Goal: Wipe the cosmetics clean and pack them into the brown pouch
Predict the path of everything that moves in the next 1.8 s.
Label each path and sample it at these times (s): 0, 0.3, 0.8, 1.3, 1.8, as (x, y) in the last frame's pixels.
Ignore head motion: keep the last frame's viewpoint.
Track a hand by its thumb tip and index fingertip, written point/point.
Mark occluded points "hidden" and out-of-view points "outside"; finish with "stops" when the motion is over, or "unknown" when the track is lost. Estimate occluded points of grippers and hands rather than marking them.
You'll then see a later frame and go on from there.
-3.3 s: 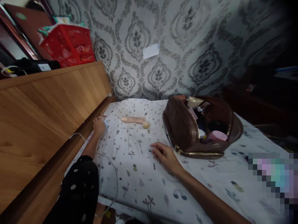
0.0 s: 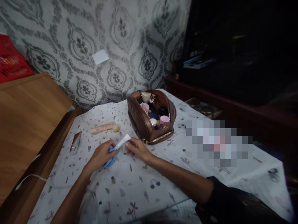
blue cleaning cloth: (109, 161) (117, 153) (116, 152) (116, 151) (119, 154)
small white cosmetic tube: (122, 142) (128, 141) (129, 142) (130, 142) (121, 142)
left hand: (115, 150)/(115, 149) (119, 144)/(120, 142) (119, 140)/(118, 142) (118, 142)/(117, 141) (119, 142)/(118, 139)
right hand: (124, 144)/(125, 145) (129, 138)/(128, 141) (125, 142)/(124, 143) (126, 141)/(126, 142) (125, 153)/(125, 152)

